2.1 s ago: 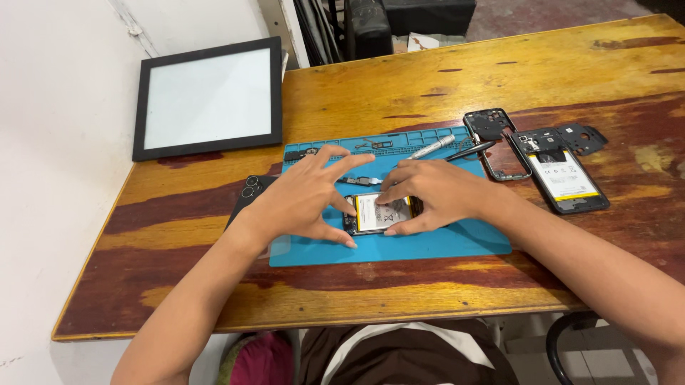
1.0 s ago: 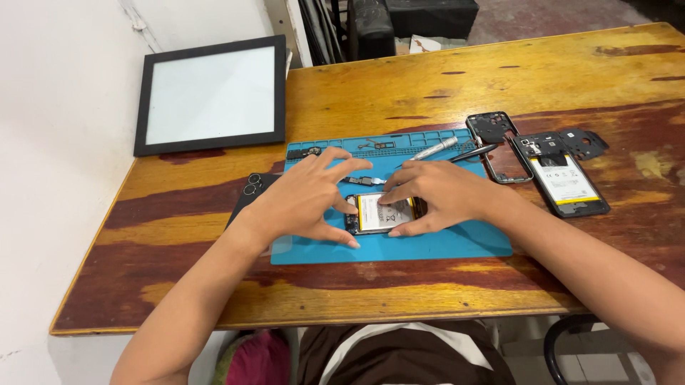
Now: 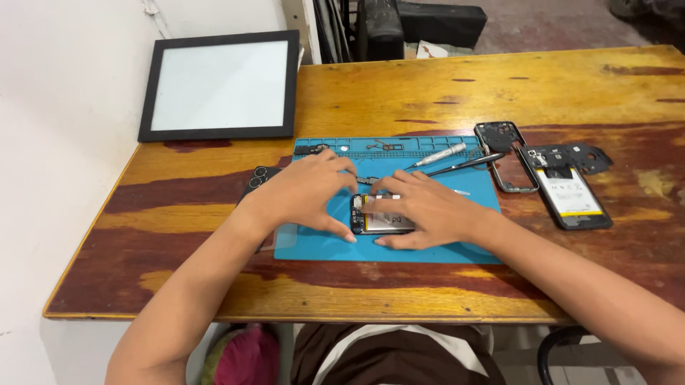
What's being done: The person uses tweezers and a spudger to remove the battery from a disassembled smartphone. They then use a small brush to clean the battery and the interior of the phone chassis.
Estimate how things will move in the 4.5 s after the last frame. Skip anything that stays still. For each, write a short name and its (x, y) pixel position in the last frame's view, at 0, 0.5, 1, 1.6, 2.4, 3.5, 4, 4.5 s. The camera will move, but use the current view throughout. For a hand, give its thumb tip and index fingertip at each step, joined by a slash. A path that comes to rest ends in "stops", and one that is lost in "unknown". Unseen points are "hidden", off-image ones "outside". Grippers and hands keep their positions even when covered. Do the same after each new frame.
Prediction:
flat silver metal spudger: (401, 177) (401, 177) (401, 177) (401, 177) (401, 177) (401, 177) (410, 181) (415, 179)
left hand: (348, 243)/(348, 195) (349, 243)/(352, 191) (350, 242)/(353, 198) (352, 242)/(349, 198) (371, 254)/(363, 195) (365, 253)/(364, 194) (352, 254)/(355, 217) (362, 254)/(350, 217)
right hand: (381, 246)/(363, 212) (378, 246)/(363, 216) (377, 243)/(366, 215) (385, 244)/(373, 216) (420, 232)/(408, 195) (422, 208)/(412, 182) (427, 193)/(421, 184) (424, 192)/(421, 183)

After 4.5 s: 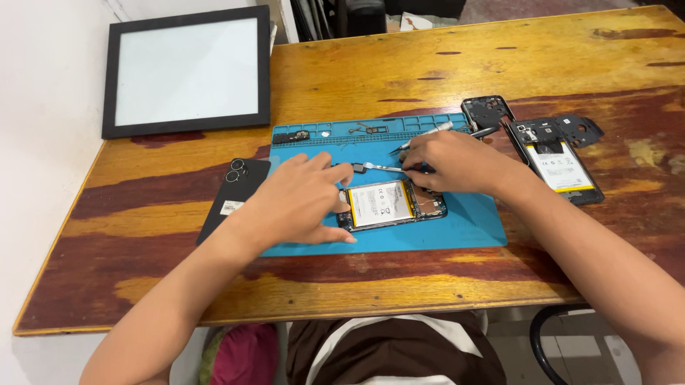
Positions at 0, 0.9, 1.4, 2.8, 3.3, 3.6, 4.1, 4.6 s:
flat silver metal spudger: (398, 170) (410, 154) (395, 197) (400, 209) (433, 196) (443, 193) (442, 191) (436, 185)
left hand: (350, 248)/(336, 210) (349, 246)/(329, 222) (349, 246)/(334, 222) (345, 244)/(339, 215) (345, 251)/(350, 208) (347, 261)/(356, 211) (348, 253)/(358, 208) (342, 242)/(349, 212)
right hand: (412, 178)/(409, 169) (417, 173)/(418, 160) (408, 202)/(397, 199) (410, 216)/(404, 209) (412, 213)/(408, 205) (416, 209)/(412, 202) (415, 209)/(410, 200) (418, 197)/(412, 191)

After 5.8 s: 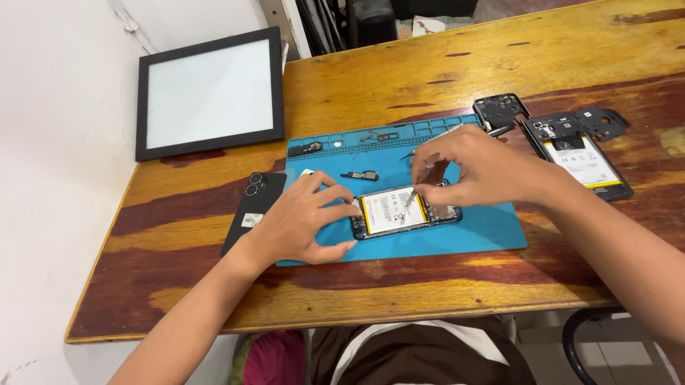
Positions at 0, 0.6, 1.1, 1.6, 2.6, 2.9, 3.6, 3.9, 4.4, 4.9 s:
flat silver metal spudger: (417, 187) (419, 187) (420, 189) (419, 182) (429, 155) (430, 176) (426, 187) stops
small black cleaning brush: (497, 132) (497, 132) (497, 132) (497, 132) (497, 132) (497, 132) (438, 165) (431, 145) (404, 170) (416, 172)
left hand: (351, 245)/(354, 215) (347, 242)/(355, 213) (347, 242)/(356, 214) (346, 244)/(355, 217) (343, 244)/(355, 215) (348, 218)/(347, 201) (351, 191)/(345, 182) (346, 171)/(344, 173) (353, 186)/(362, 182) (351, 186)/(362, 184)
right hand: (423, 194)/(422, 187) (423, 193)/(422, 187) (422, 193)/(423, 188) (422, 190)/(422, 183) (441, 161)/(434, 154) (442, 179)/(434, 174) (446, 168)/(439, 160) (435, 149)/(428, 141) (408, 172)/(409, 169) (414, 173)/(430, 169)

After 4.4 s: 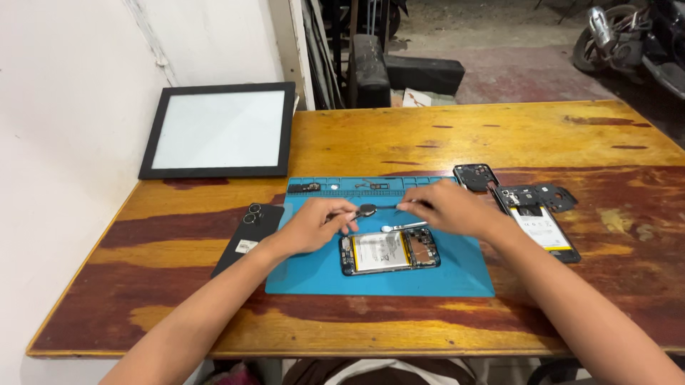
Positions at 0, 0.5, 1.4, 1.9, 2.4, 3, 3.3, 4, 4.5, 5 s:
small black cleaning brush: (404, 206) (413, 209) (389, 219) (391, 228) (414, 199) (417, 201) (416, 201) (416, 202) (417, 201) (408, 207)
small black phone speaker module: (361, 212) (359, 213) (350, 207) (351, 204) (354, 237) (349, 233) (352, 236) (359, 238) (356, 244) (366, 243)
left hand: (351, 218)/(358, 216) (349, 218)/(358, 217) (352, 203)/(348, 218) (349, 196)/(347, 213) (350, 243)/(359, 236) (350, 230)/(359, 224) (347, 244)/(359, 229) (348, 234)/(361, 234) (345, 240)/(360, 245) (346, 243)/(360, 237)
right hand: (402, 211)/(402, 209) (407, 213)/(421, 211) (386, 223)/(397, 222) (389, 237)/(399, 235) (410, 202)/(420, 202) (409, 204)/(418, 205) (408, 204)/(418, 204) (409, 204)/(417, 203) (408, 204)/(417, 202) (409, 214)/(413, 204)

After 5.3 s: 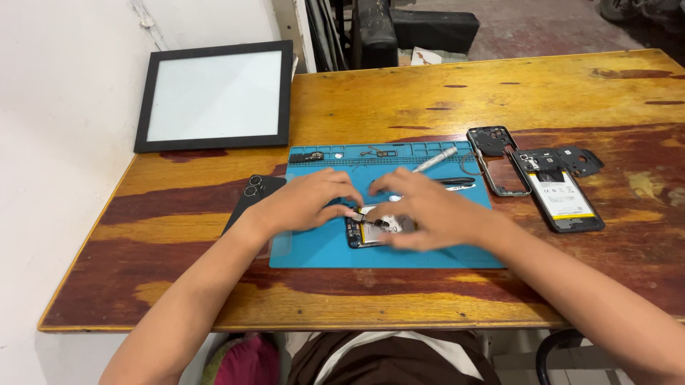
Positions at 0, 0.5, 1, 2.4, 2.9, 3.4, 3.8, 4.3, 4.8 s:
small black phone speaker module: (370, 219) (361, 217) (363, 221) (354, 220) stops
right hand: (384, 244)/(374, 222) (366, 269)/(359, 232) (379, 244)/(374, 229) (363, 252)/(358, 223) stops

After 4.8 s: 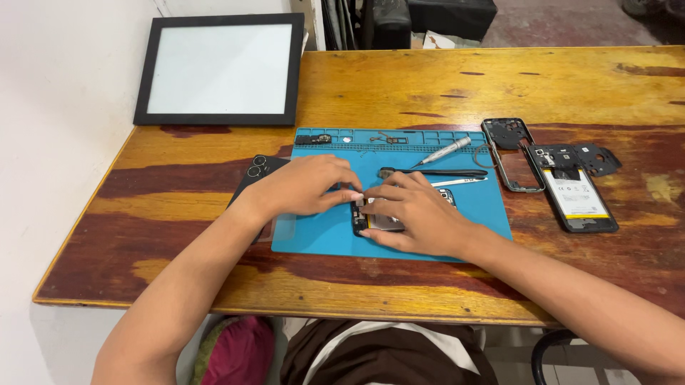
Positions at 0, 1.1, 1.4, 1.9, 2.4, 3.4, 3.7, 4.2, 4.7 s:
left hand: (357, 199)/(357, 193) (349, 197)/(352, 191) (345, 199)/(352, 190) (343, 194)/(348, 186) (345, 200)/(354, 192) (341, 207)/(351, 212) (345, 206)/(353, 203) (371, 234)/(361, 198) (359, 244)/(366, 198)
right hand: (367, 239)/(365, 213) (367, 240)/(365, 212) (366, 245)/(363, 214) (364, 237)/(362, 211) (361, 243)/(360, 207) (366, 246)/(367, 221) (375, 250)/(370, 227) (449, 148)/(453, 141) (454, 158)/(455, 147)

